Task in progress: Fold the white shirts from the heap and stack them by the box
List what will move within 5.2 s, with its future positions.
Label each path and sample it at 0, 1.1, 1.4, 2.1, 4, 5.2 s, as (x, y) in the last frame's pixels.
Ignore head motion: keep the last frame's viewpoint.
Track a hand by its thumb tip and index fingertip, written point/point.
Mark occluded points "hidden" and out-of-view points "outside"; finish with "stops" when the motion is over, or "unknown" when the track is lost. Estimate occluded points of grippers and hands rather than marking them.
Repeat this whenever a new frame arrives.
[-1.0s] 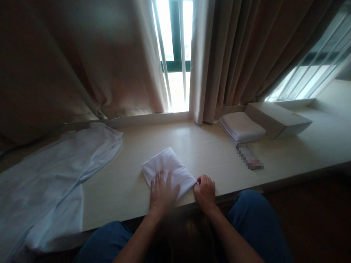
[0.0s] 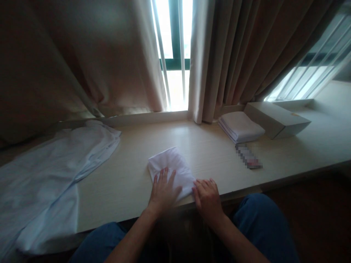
folded white shirt: (172, 174) (176, 174) (176, 173) (174, 173) (184, 148) (181, 168)
left hand: (179, 186)/(175, 171) (165, 159)/(160, 161) (161, 156)/(160, 160) (171, 168)/(168, 159) (162, 157)/(162, 153) (162, 175)/(159, 179)
right hand: (196, 186)/(193, 180) (178, 168)/(181, 157) (181, 156)/(183, 148) (173, 159)/(175, 150) (212, 147)/(200, 153) (203, 157)/(206, 163)

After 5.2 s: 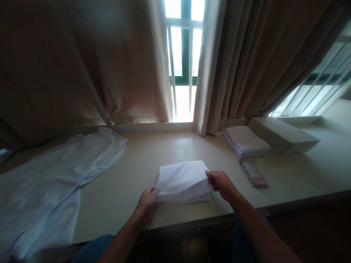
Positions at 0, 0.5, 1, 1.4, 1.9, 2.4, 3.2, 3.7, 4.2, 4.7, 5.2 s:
folded white shirt: (183, 182) (181, 187) (182, 188) (187, 185) (188, 185) (187, 187) (188, 189) (187, 184) (185, 184) (185, 184) (187, 183)
left hand: (163, 188)/(160, 192) (157, 191)/(156, 190) (165, 204)/(166, 198) (174, 206)/(172, 197) (179, 186)/(171, 173) (189, 212)/(194, 190) (188, 210)/(197, 201) (192, 207)/(197, 191) (189, 198)/(194, 194) (196, 194)/(195, 177) (196, 197)/(195, 176)
right hand: (206, 172)/(209, 179) (205, 200)/(208, 204) (208, 191)/(204, 175) (212, 178)/(214, 170) (211, 191)/(208, 187) (213, 195)/(210, 193) (218, 203)/(215, 196) (186, 192)/(186, 176) (196, 210)/(202, 187) (196, 211)/(202, 189) (182, 182)/(189, 169)

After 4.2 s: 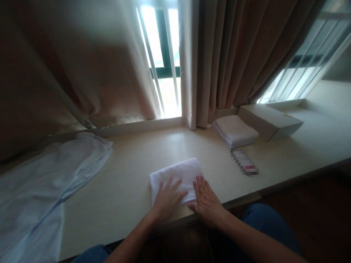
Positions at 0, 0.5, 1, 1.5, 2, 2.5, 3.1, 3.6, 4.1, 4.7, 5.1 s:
left hand: (182, 196)/(187, 190) (188, 190)/(186, 173) (189, 193)/(186, 173) (189, 194)/(187, 175) (185, 190)/(182, 172) (176, 182)/(162, 171) (172, 185)/(162, 173) (153, 215)/(153, 195) (154, 211)/(158, 197) (148, 217)/(149, 210) (171, 192)/(165, 177)
right hand: (189, 206)/(194, 183) (189, 207)/(194, 184) (173, 180)/(181, 166) (180, 177)/(188, 163) (184, 176)/(193, 163) (183, 176)/(189, 163) (182, 177)/(186, 163) stops

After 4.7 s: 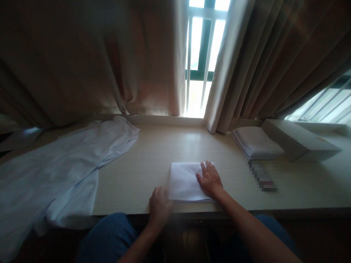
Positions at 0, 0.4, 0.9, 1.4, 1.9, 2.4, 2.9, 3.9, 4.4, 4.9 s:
left hand: (165, 200)/(167, 195) (190, 184)/(185, 169) (191, 185)/(184, 172) unknown

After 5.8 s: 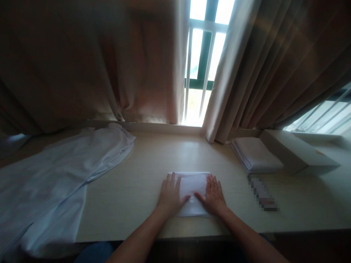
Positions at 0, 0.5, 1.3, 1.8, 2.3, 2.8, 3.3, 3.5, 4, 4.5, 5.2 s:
folded white shirt: (190, 193) (189, 196) (188, 195) (188, 195) (187, 196) (188, 196) (189, 196) (189, 195) (188, 197) (188, 206) (188, 226)
left hand: (189, 195)/(181, 176) (176, 195)/(172, 182) (174, 180)/(170, 181) (173, 179)/(171, 177) (173, 176)/(171, 178) (174, 184)/(168, 176) (180, 199)/(179, 182) (181, 198)/(181, 181) (184, 202)/(179, 184) (182, 212)/(177, 192) (152, 251)/(166, 234)

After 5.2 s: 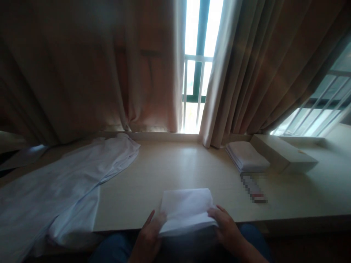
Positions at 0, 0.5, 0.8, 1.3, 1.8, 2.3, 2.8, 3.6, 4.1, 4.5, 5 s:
folded white shirt: (187, 213) (190, 202) (189, 202) (189, 201) (189, 201) (189, 200) stops
left hand: (158, 233)/(169, 219) (170, 181)/(170, 191) (166, 186)/(163, 183) (169, 185)/(170, 184) (167, 184)/(168, 186) (165, 212)/(159, 206) (168, 219)/(163, 213) (168, 215)/(167, 214) (178, 199)/(178, 192) (178, 190)/(177, 182) (181, 190)/(178, 181)
right hand: (216, 225)/(207, 217) (206, 177)/(207, 184) (208, 177)/(207, 179) (207, 178)/(207, 183) (206, 178)/(207, 183) (219, 193)/(219, 195) (214, 208)/(215, 208) (213, 203)/(214, 206) (203, 194)/(198, 188) (182, 192)/(184, 182) (195, 183)/(198, 175)

